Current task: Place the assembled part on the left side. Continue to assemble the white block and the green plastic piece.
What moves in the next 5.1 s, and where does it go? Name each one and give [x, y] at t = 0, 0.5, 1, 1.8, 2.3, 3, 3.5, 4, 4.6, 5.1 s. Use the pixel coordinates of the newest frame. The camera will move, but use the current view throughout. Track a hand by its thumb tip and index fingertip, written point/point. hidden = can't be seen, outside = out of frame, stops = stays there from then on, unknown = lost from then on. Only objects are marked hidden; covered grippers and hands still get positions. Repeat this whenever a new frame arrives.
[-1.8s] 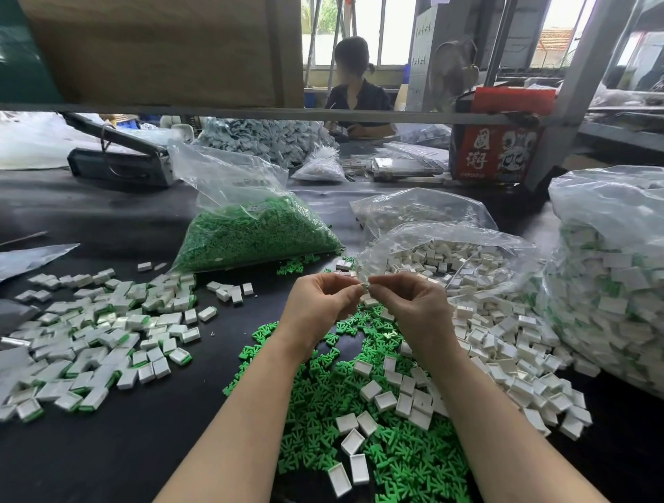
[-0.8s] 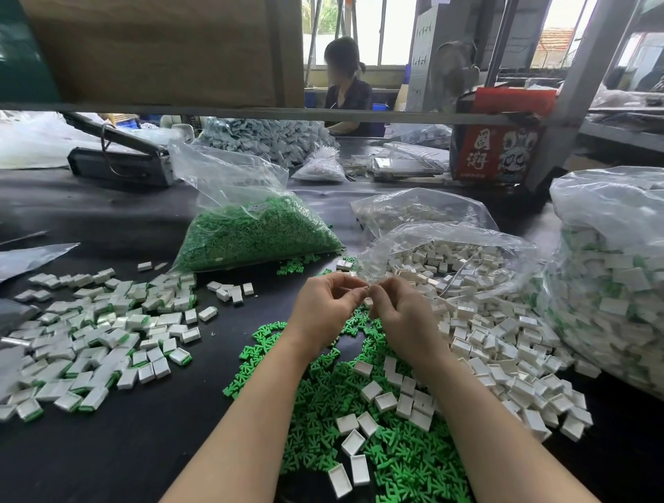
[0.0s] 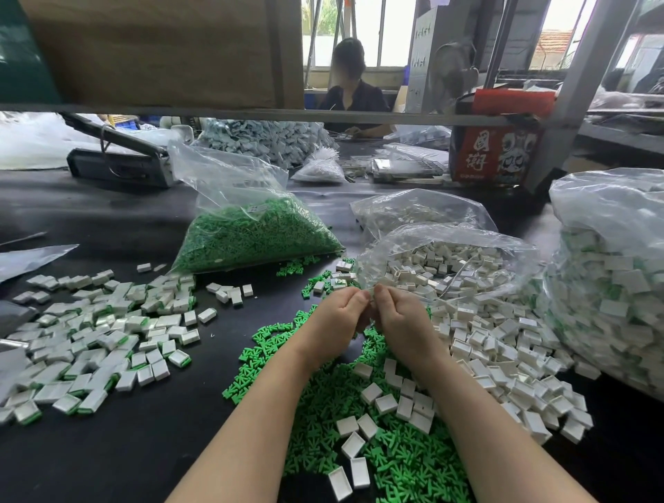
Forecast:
white plastic block: hidden hidden hidden [375, 280] hidden hidden hidden hidden [374, 278] [353, 272]
left hand: [366, 290]/[371, 312] [368, 294]/[377, 315] [366, 298]/[384, 316] [371, 281]/[387, 274] [383, 279]/[385, 277] [388, 284]/[389, 290] [386, 285]/[385, 296] [382, 288]/[382, 301] [379, 283]/[384, 286] [356, 276]/[355, 275]
right hand: [374, 284]/[370, 317] [373, 289]/[371, 319] [363, 290]/[357, 322] [394, 267]/[360, 308] [388, 262]/[348, 269] [381, 270]/[356, 288] [379, 278]/[373, 313] [377, 281]/[374, 318] [386, 274]/[367, 301] [382, 273]/[375, 310]

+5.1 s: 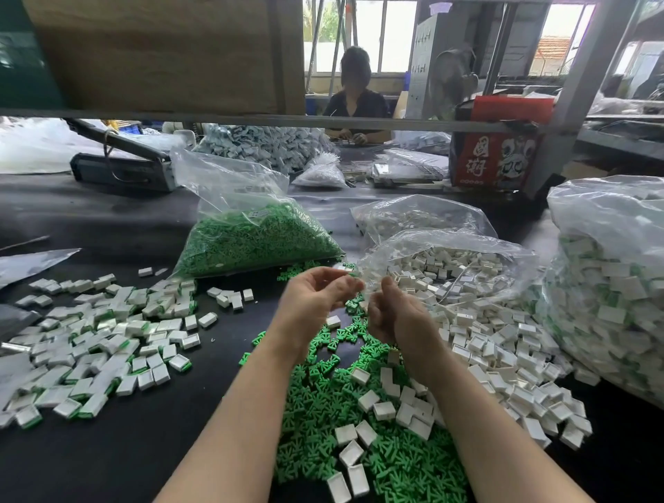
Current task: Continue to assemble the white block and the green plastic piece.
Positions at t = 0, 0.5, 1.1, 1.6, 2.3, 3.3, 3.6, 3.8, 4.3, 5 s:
white plastic block: [353, 278] [281, 297] [212, 316] stops
white plastic block: [333, 322] [333, 322] hidden hidden [336, 278] [347, 281] [348, 281] [348, 284] [350, 282] [353, 288]
left hand: [355, 281]/[355, 280] [212, 311]/[210, 309] [336, 314]/[338, 312] [336, 307]/[338, 299] [338, 285]/[338, 268] [353, 290]/[353, 277] [353, 287]/[351, 272] [358, 291]/[355, 279] [358, 289]/[357, 282] [358, 293]/[358, 288]
right hand: [382, 278]/[374, 315] [387, 280]/[385, 315] [338, 336]/[334, 315] [348, 325]/[344, 324] [366, 293]/[370, 287] [367, 287]/[371, 275] [369, 289]/[371, 277] [370, 290]/[368, 279] [371, 286]/[370, 276] [365, 288]/[364, 289]

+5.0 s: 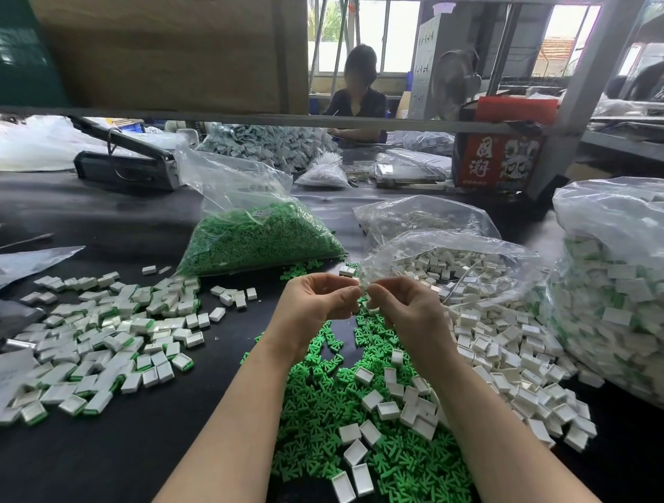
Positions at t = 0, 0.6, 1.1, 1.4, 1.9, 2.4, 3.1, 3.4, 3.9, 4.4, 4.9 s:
white plastic block: [359, 287] [366, 298] hidden hidden hidden hidden hidden hidden [367, 301] stops
left hand: [363, 292]/[363, 288] [363, 296]/[370, 316] [366, 295]/[370, 315] [367, 296]/[370, 317] [373, 299]/[382, 323] [372, 304]/[384, 326] [372, 309]/[383, 326] [372, 303]/[377, 323] [367, 299]/[367, 308] [365, 298]/[367, 302] [364, 297]/[363, 308]
right hand: [370, 288]/[369, 288] [373, 291]/[368, 313] [374, 291]/[371, 318] [374, 293]/[370, 320] [371, 290]/[362, 326] [369, 294]/[360, 325] [368, 300]/[364, 328] [373, 295]/[366, 322] [368, 294]/[371, 316] [375, 293]/[379, 317] [376, 295]/[384, 320]

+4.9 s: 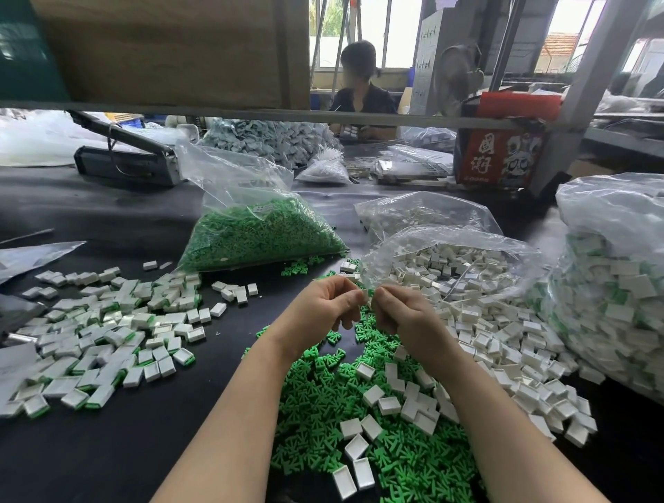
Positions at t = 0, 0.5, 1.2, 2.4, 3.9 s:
left hand: [364, 293]/[364, 304] [366, 295]/[353, 318] [361, 300]/[357, 319] [370, 306]/[390, 320] [372, 285]/[377, 284]
right hand: [377, 291]/[385, 316] [367, 297]/[378, 321] [371, 296]/[375, 326] [363, 299]/[353, 329] [381, 273]/[349, 291]

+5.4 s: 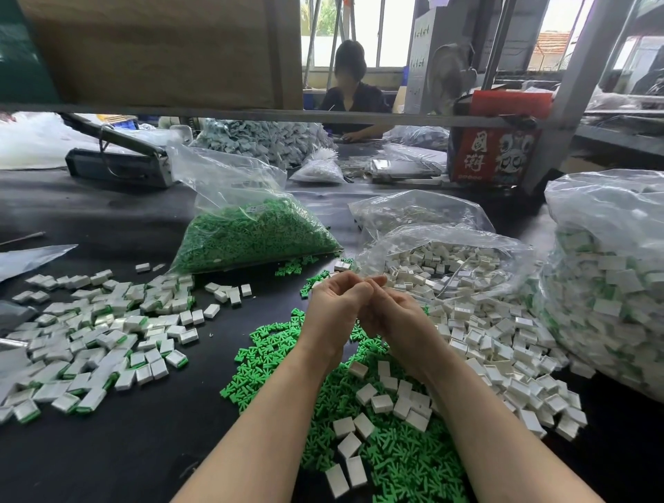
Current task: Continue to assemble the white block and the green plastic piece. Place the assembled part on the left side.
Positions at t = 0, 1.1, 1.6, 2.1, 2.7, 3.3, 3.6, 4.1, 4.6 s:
white plastic block: hidden [331, 267] [258, 295] [202, 317] stops
white plastic block: hidden hidden hidden hidden hidden [339, 287] [333, 271] [334, 274] [348, 277]
left hand: [373, 293]/[374, 301] [337, 267]/[332, 263] [200, 315]/[199, 304] [317, 306]/[314, 286] [330, 309]/[342, 306] [340, 284]/[345, 286] [327, 275]/[339, 268] [329, 273]/[335, 270] [347, 278]/[352, 271]
right hand: [362, 281]/[353, 307] [381, 273]/[374, 300] [368, 303]/[370, 304] [372, 305]/[360, 296] [370, 318]/[367, 311] [347, 318]/[351, 298] [350, 325]/[350, 318] [356, 293]/[352, 287] [363, 283]/[363, 277]

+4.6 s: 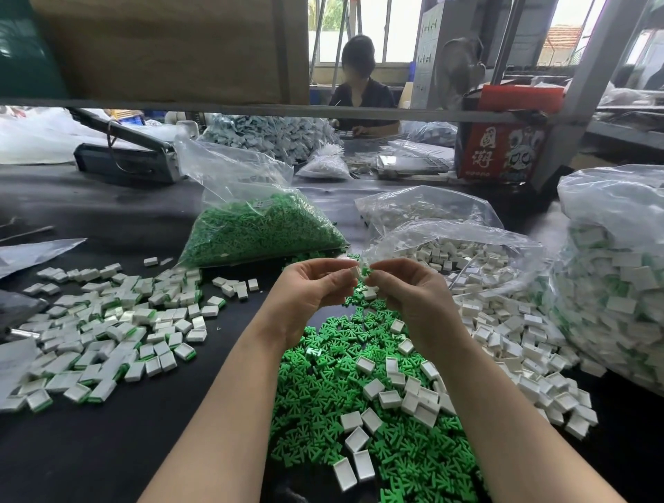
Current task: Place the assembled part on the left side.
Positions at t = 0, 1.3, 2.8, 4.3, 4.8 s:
white plastic block: [356, 272] [365, 291] hidden [377, 276] hidden
green plastic piece: [365, 272] [368, 289] hidden [381, 272] hidden
left hand: [355, 273]/[359, 266] [363, 288]/[360, 308] [370, 291]/[386, 302] [373, 276]/[385, 275] [375, 279]/[382, 282]
right hand: [370, 279]/[370, 272] [370, 284]/[373, 308] [377, 289]/[369, 306] [385, 262]/[351, 291] [382, 267]/[356, 290]

